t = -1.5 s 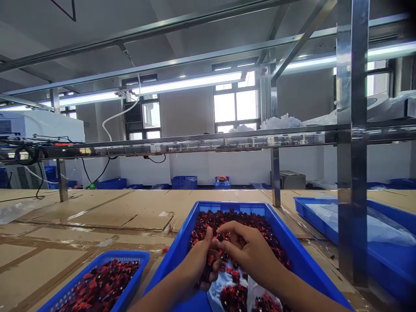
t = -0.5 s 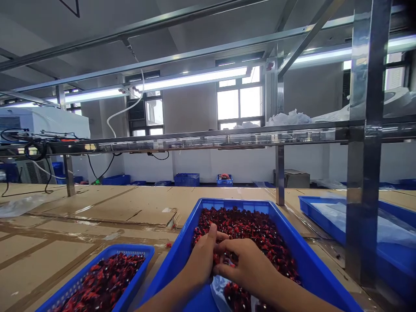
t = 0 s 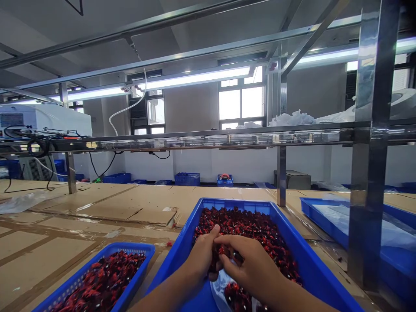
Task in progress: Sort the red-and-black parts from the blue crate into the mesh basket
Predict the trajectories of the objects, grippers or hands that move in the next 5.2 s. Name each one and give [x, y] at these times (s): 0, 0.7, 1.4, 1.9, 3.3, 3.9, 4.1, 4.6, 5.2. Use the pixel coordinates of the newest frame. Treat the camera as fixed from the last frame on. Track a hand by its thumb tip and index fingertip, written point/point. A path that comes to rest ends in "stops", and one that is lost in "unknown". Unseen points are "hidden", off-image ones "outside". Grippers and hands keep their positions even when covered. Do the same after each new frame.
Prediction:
handful of red-and-black parts: [216, 259] [217, 257] [217, 251] [221, 241] [214, 260] [218, 266] [224, 246] [223, 241] [225, 242]
left hand: [219, 221]/[227, 247] [223, 222]/[221, 248] [225, 236]/[226, 232] [229, 243]/[226, 224] [208, 220]/[226, 237] [218, 226]/[234, 244] [225, 229]/[229, 232] [233, 239]/[233, 230] [228, 233]/[236, 225]
right hand: [225, 257]/[212, 243] [221, 258]/[214, 243] [240, 230]/[237, 232] [227, 239]/[223, 240] [216, 254]/[220, 256] [224, 255]/[227, 259] [232, 228]/[242, 244] [233, 233]/[242, 249] [229, 236]/[222, 234]

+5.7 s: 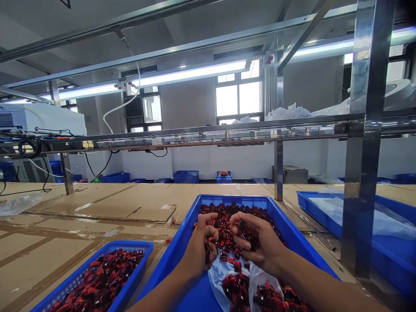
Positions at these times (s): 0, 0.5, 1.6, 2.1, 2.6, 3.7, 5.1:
handful of red-and-black parts: [210, 247] [212, 255] [218, 242] [212, 249] [208, 251] [214, 248] hidden
left hand: [205, 213]/[217, 215] [201, 214]/[221, 221] [222, 224]/[221, 235] [219, 221]/[222, 239] [206, 214]/[223, 233] [219, 248]/[222, 239] unknown
right hand: [236, 214]/[233, 225] [216, 265]/[208, 257] [228, 229]/[220, 220] [225, 235]/[217, 228] [230, 226]/[231, 241] [225, 237]/[217, 231] unknown

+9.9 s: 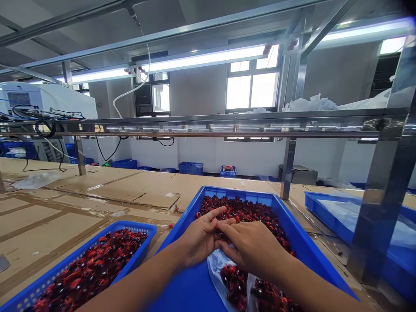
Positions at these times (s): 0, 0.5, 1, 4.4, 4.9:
handful of red-and-black parts: [219, 234] [219, 256] [224, 254] hidden hidden
left hand: [220, 219]/[224, 208] [215, 223]/[233, 245] [226, 226]/[234, 245] unknown
right hand: [223, 241]/[219, 228] [222, 247]/[217, 238] [234, 214]/[223, 213] outside outside

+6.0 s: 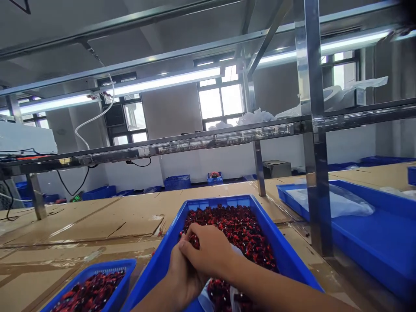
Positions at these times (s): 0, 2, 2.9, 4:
handful of red-and-black parts: [192, 243] [184, 265] [190, 259] [188, 257]
right hand: [183, 242]/[189, 243] [189, 249]/[185, 254] [193, 241]/[195, 242] [195, 246]/[192, 246]

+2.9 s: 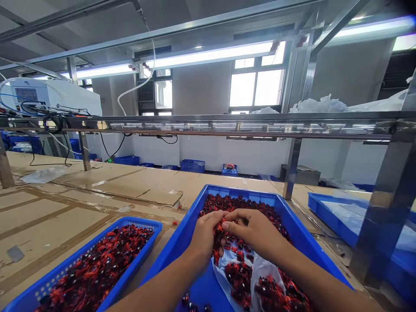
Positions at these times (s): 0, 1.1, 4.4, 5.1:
handful of red-and-black parts: [219, 238] [218, 237] [219, 227] [218, 235]
left hand: [224, 211]/[231, 214] [223, 216]/[229, 225] [226, 213]/[222, 224] [224, 212]/[227, 235]
right hand: [225, 223]/[225, 225] [228, 228]/[225, 227] [230, 226]/[222, 218] [227, 228]/[224, 213]

